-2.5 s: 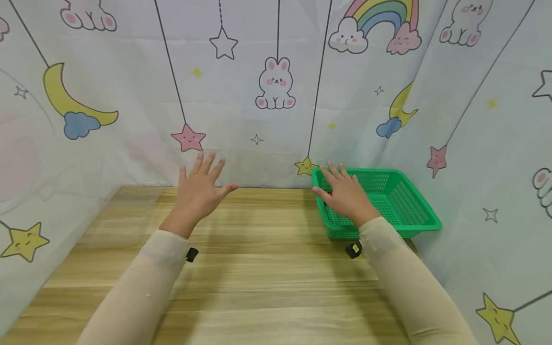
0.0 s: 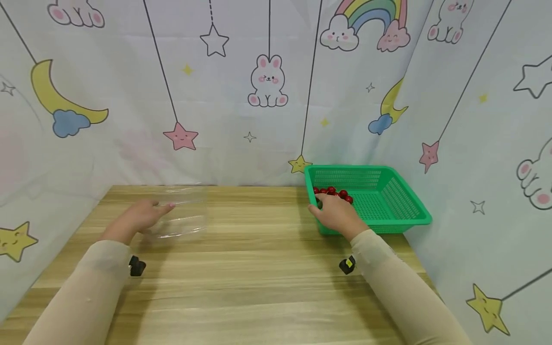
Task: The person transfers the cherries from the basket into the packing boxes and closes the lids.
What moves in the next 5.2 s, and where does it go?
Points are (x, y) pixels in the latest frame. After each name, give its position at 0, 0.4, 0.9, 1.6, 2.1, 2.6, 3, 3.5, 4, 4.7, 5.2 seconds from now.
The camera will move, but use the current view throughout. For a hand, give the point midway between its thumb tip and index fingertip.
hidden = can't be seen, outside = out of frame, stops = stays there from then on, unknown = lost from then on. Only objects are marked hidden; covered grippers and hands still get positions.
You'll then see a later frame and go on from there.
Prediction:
clear plastic clamshell box: (179, 214) (203, 214) (225, 214) (232, 214) stops
green plastic basket: (367, 198) (361, 198) (353, 199) stops
red cherry: (348, 200) (348, 200) (348, 200) (348, 200) (348, 200) (348, 200) (348, 200) (328, 198) (333, 199) (315, 177) (273, 191)
left hand: (164, 202) (188, 200) (208, 196) (218, 199) (222, 213) stops
right hand: (306, 200) (301, 201) (292, 201) (300, 195) (322, 180) (326, 191) (330, 199) (331, 201) (331, 201) (312, 179) (267, 193)

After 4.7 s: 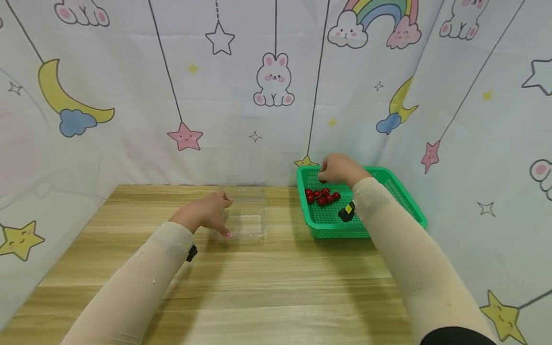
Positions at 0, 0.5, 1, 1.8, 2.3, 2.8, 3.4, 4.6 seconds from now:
red cherry: (323, 178) (280, 192) (248, 213) (235, 223) stops
right hand: (318, 180) (272, 194) (244, 215) (230, 226) (248, 202) (298, 178) (332, 187) (326, 195)

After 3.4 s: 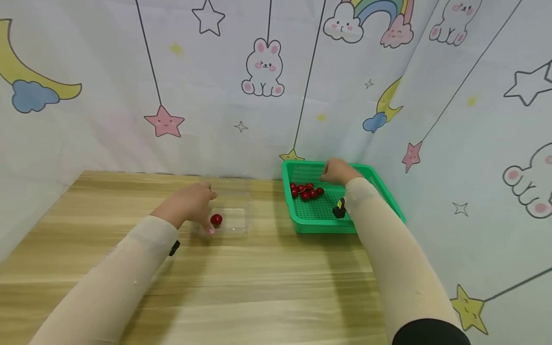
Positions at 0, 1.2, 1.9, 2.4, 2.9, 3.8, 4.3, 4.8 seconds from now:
red cherry: (320, 192) (319, 191) (321, 190) (314, 172) (283, 171) (228, 214) (218, 220) (217, 223)
right hand: (318, 183) (311, 190) (311, 187) (306, 171) (276, 171) (224, 214) (210, 226) (211, 224)

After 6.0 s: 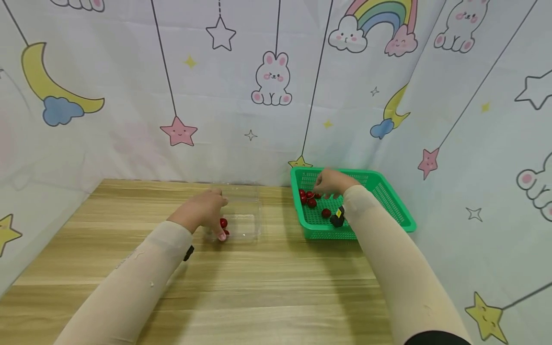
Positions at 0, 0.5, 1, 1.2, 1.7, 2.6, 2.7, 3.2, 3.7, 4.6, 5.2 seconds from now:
red cherry: (326, 213) (326, 213) (326, 214) (326, 214) (327, 206) (298, 181) (287, 185) (251, 212) (237, 227) (234, 232) (234, 232)
right hand: (307, 191) (316, 202) (317, 212) (317, 212) (319, 205) (290, 180) (280, 184) (245, 214) (233, 228) (257, 197) (309, 178)

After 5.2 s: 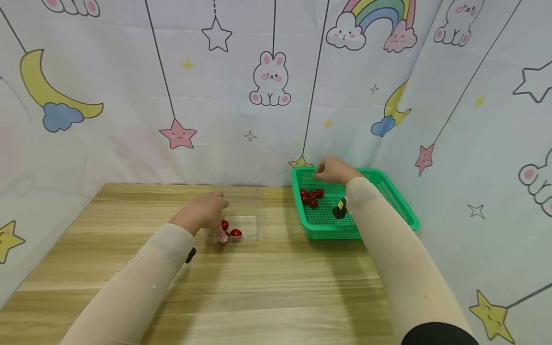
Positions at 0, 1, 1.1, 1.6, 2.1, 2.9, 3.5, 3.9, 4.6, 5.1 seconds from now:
red cherry: (319, 194) (320, 195) (320, 196) (321, 196) (312, 184) (267, 198) (246, 220) (246, 228) (253, 227) (253, 227)
right hand: (309, 178) (311, 195) (311, 197) (314, 198) (308, 185) (260, 199) (240, 220) (238, 226) (266, 195) (299, 177)

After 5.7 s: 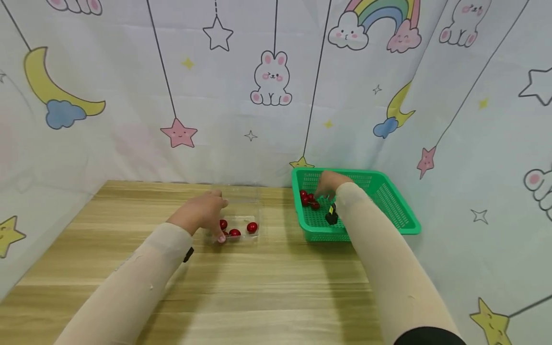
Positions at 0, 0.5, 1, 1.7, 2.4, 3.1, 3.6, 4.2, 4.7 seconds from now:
red cherry: (315, 205) (315, 206) (317, 206) (324, 202) (302, 178) (256, 196) (246, 214) (241, 223) (240, 225)
right hand: (310, 197) (310, 204) (311, 203) (316, 201) (295, 180) (250, 199) (241, 215) (235, 223) (247, 206)

